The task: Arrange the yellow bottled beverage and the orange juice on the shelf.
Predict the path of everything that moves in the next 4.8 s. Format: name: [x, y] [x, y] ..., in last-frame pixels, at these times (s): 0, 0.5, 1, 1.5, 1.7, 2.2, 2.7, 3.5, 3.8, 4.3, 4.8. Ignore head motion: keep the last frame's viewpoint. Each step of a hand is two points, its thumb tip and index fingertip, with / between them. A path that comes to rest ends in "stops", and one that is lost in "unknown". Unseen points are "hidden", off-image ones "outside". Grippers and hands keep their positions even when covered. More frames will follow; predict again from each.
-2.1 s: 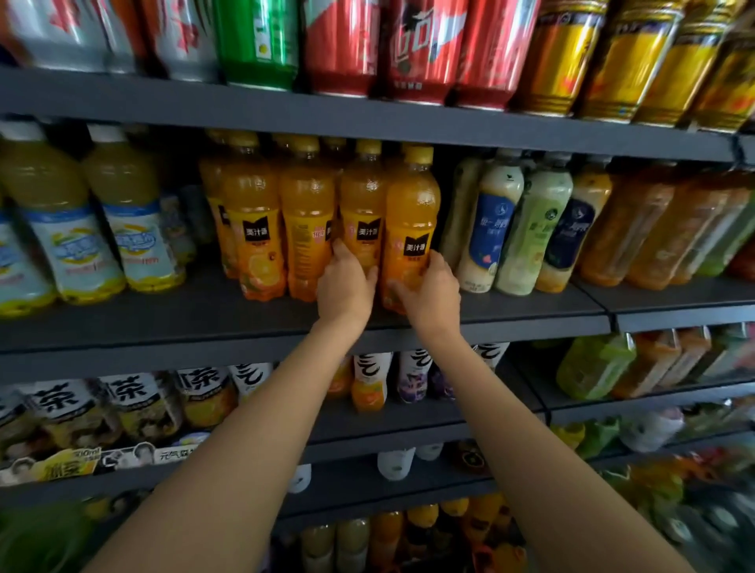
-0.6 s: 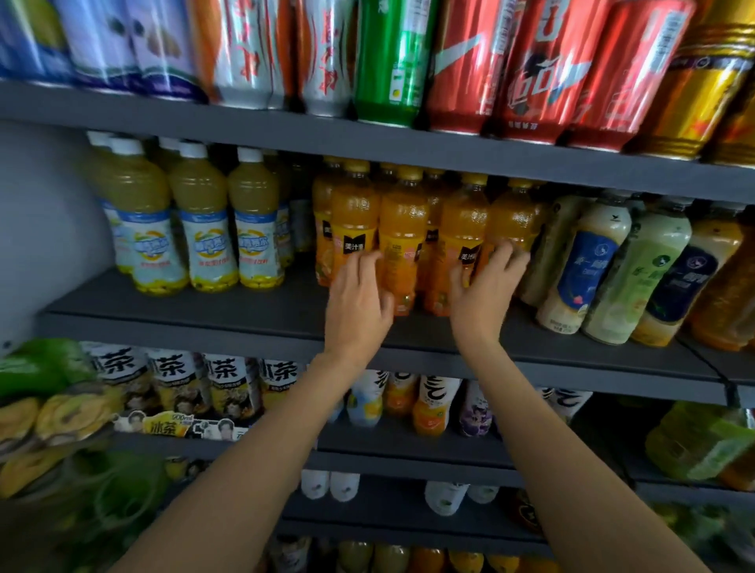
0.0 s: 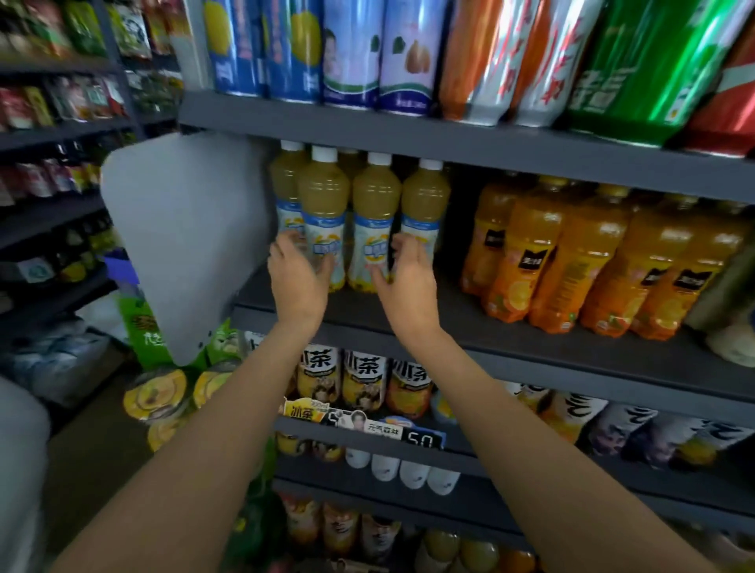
yellow drink bottle with white cap: [323, 219] [296, 217] [287, 217] [288, 218] [282, 215] stops
yellow drink bottle with white cap: [374, 222] [374, 218] [374, 221] [373, 222] [370, 225] [367, 227] [337, 224] stops
yellow drink bottle with white cap: [422, 220] [422, 220] [422, 220] [422, 220] [422, 220] [422, 227] [457, 235] [457, 235] [457, 235] [456, 227] [433, 218]
yellow drink bottle with white cap: hidden hidden hidden hidden hidden hidden [412, 211] [396, 213] [391, 212] [384, 211] [384, 211]
left hand: [331, 256]/[297, 236] [307, 253]/[283, 234] [296, 251]/[274, 230] [296, 253]/[275, 232] [291, 254]/[267, 228] [379, 248]/[348, 227] [349, 248]/[321, 231] stops
right hand: [374, 262]/[395, 237] [354, 276]/[385, 247] [362, 270]/[389, 245] [349, 262]/[385, 249] [352, 263]/[384, 251] [400, 254]/[430, 242] [396, 265]/[417, 238] [377, 249]/[414, 239] [368, 249]/[403, 238] [421, 259]/[466, 236] [405, 249]/[440, 239]

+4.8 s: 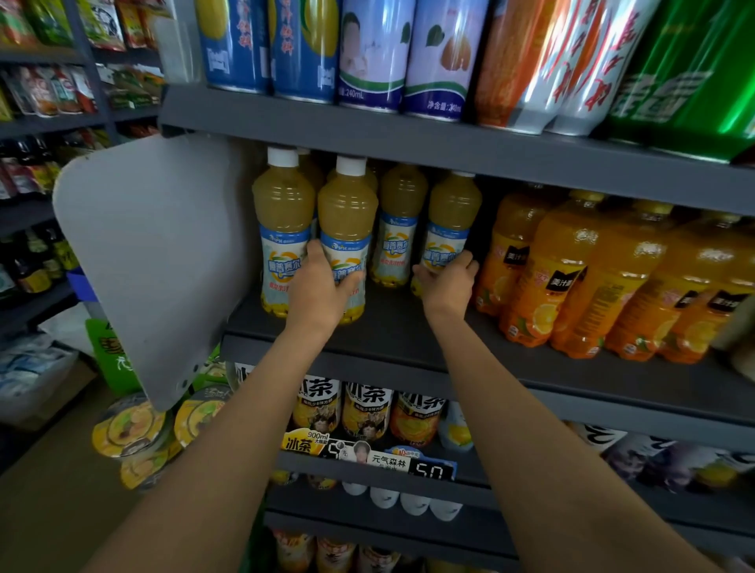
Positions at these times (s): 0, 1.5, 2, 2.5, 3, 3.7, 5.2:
yellow drink bottle with white cap: [284, 230] [283, 228] [286, 228] [287, 231] [286, 233] [404, 240] [410, 242]
yellow drink bottle with white cap: [346, 237] [456, 244] [450, 239] stops
yellow drink bottle with white cap: [447, 232] [430, 226] [430, 226] [430, 226] hidden hidden hidden
yellow drink bottle with white cap: [351, 220] [351, 220] [351, 220] [349, 220] [437, 253] [480, 256] [478, 262]
yellow drink bottle with white cap: hidden hidden hidden hidden [357, 214] [357, 214] [270, 225]
left hand: [358, 268]/[327, 242] [311, 284]/[286, 253] [331, 267]/[310, 238] [300, 279]/[271, 249] [300, 281]/[271, 252] [405, 285]/[383, 254] [288, 269]/[255, 244]
right hand: [417, 265]/[455, 254] [430, 293]/[460, 273] [428, 284]/[460, 264] [327, 258]/[357, 241] [403, 293]/[443, 280] [434, 300]/[462, 266] [309, 251]/[341, 235]

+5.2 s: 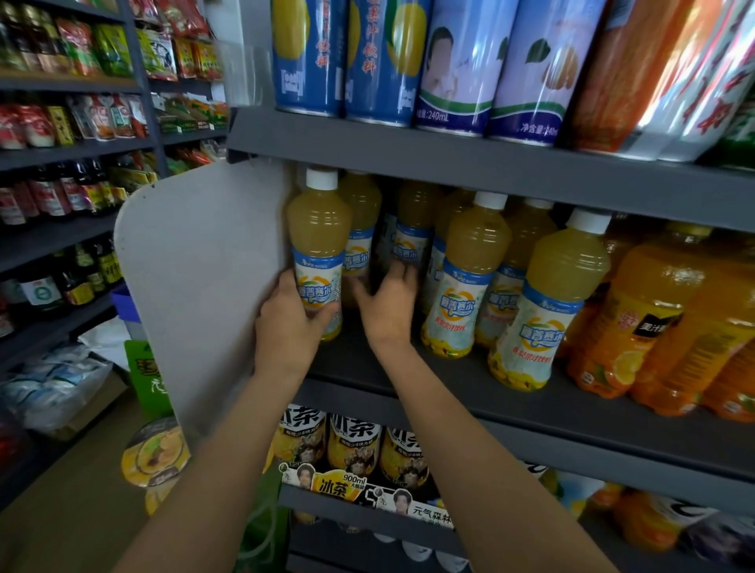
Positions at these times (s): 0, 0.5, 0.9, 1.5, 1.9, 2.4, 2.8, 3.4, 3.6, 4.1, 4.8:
yellow drink bottle with white cap: [467, 275] [467, 275] [467, 275] [467, 275] [461, 268] [394, 260] stops
yellow drink bottle with white cap: [551, 300] [551, 300] [551, 300] [551, 300] [551, 300] [551, 300] [551, 300] [551, 300] [551, 300] [556, 297] [459, 276]
yellow drink bottle with white cap: [445, 242] [445, 242] [445, 242] [445, 242] [445, 242] [445, 242] [445, 242] [451, 249] [450, 248] [452, 255] hidden
yellow drink bottle with white cap: [410, 233] [396, 233] [399, 238] [398, 244] [397, 246] [397, 246] hidden hidden hidden hidden hidden
left hand: [337, 299]/[303, 272] [335, 299]/[303, 271] [336, 299]/[304, 272] [340, 323]/[306, 283] [344, 322]/[312, 283] [344, 323]/[312, 281] [389, 323]/[358, 282] [396, 317]/[355, 276] [395, 317]/[356, 276] [394, 319]/[359, 280] [394, 319]/[358, 281]
right hand: [356, 279]/[390, 262] [391, 268]/[416, 250] [387, 275]/[417, 258] [383, 305]/[410, 265] [428, 316]/[470, 297] [360, 316]/[403, 291] [429, 300]/[478, 284] [426, 298]/[460, 282] [428, 301]/[457, 286] [506, 323]/[569, 300] [426, 338]/[459, 306]

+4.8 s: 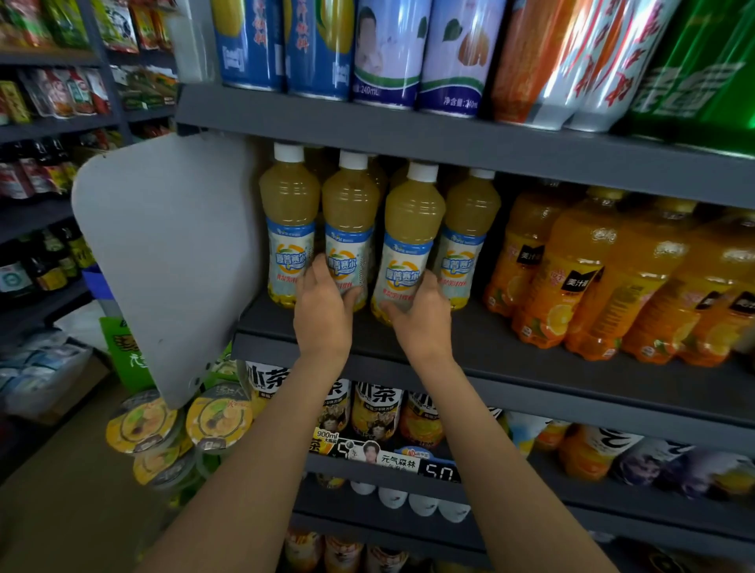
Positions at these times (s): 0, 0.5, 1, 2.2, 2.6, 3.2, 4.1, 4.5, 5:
yellow drink bottle with white cap: [465, 239] [463, 240] [447, 255] [449, 262] [458, 252] stops
left hand: [354, 285]/[320, 251] [403, 291]/[371, 253] [434, 277]/[406, 258] [456, 287]/[431, 259] [404, 291]/[375, 259] [413, 286]/[374, 249] [347, 305]/[321, 267] [364, 314]/[348, 280] [522, 314]/[505, 272]
right hand: [385, 301]/[415, 272] [435, 280]/[474, 259] [421, 312]/[450, 296] [469, 299]/[465, 269] [442, 292]/[463, 269] [437, 309]/[463, 282] [382, 310]/[418, 277] [404, 305]/[431, 272] [548, 324]/[593, 287]

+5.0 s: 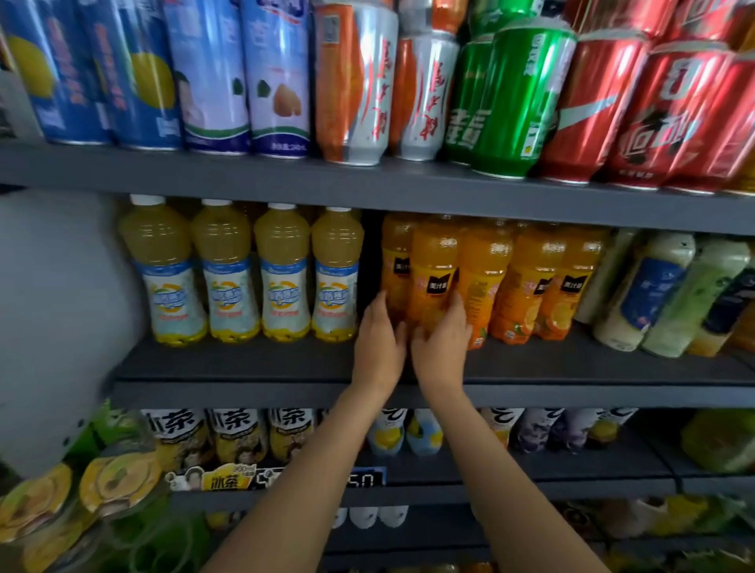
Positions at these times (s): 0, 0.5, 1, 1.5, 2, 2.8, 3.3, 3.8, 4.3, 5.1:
orange juice bottle: [433, 278] [430, 273] [394, 270] [386, 280] [388, 278] [405, 272] [403, 270] [411, 256] hidden hidden
orange juice bottle: [483, 281] [483, 281] [483, 281] [483, 281] [483, 281] [479, 283] [460, 280] [442, 280] [403, 276] [401, 271]
orange juice bottle: [398, 262] [398, 261] [416, 250] [416, 250] [416, 250] hidden hidden hidden hidden hidden
left hand: [401, 319]/[384, 283] [402, 299]/[389, 268] [409, 310]/[374, 282] [391, 327]/[358, 302] [390, 328]/[361, 305] [407, 309]/[380, 293] [405, 310]/[379, 293] [462, 322]/[419, 287] [422, 321]/[389, 293] [416, 313]/[390, 289]
right hand: [424, 325]/[455, 287] [423, 320]/[451, 289] [395, 332]/[411, 295] [420, 290]/[418, 279] [413, 294]/[404, 290] [456, 321]/[483, 302] [437, 317]/[476, 307] [427, 339]/[453, 323] [408, 334]/[422, 319] [396, 330]/[417, 299]

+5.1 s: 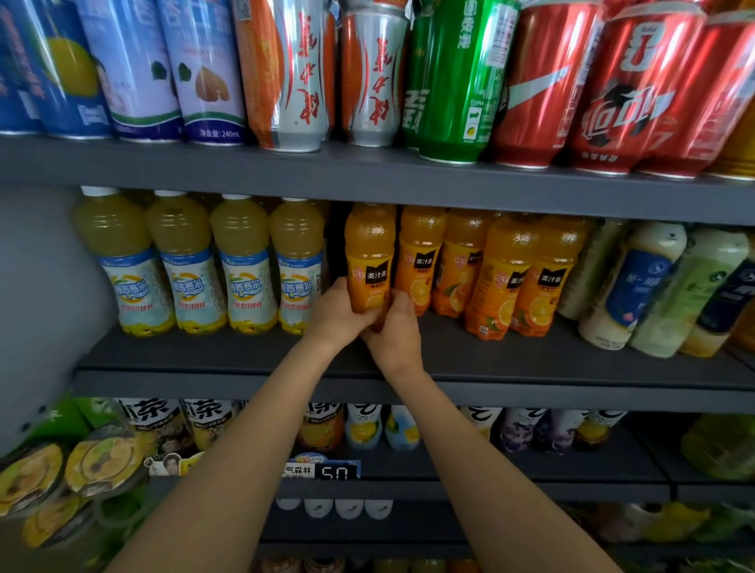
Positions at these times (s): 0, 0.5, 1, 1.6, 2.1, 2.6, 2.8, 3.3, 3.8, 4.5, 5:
orange juice bottle: [503, 276] [503, 276] [503, 276] [503, 276] [500, 274] [433, 274] [431, 272] [424, 269] stops
left hand: [381, 307]/[357, 282] [372, 315]/[357, 277] [384, 307]/[353, 282] [385, 307]/[353, 282] [385, 307]/[353, 282] [386, 308]/[354, 284] [387, 310]/[353, 282] [387, 315]/[352, 281] [385, 313]/[347, 286] [387, 303]/[354, 269] [431, 310]/[395, 274]
right hand: [360, 325]/[385, 293] [358, 326]/[386, 294] [407, 308]/[428, 282] [402, 285]/[433, 274] [470, 303]/[518, 284] [401, 315]/[450, 282] [405, 317]/[451, 286] [395, 315]/[437, 289] [393, 311]/[434, 285] [464, 287]/[485, 268] [444, 290]/[471, 268]

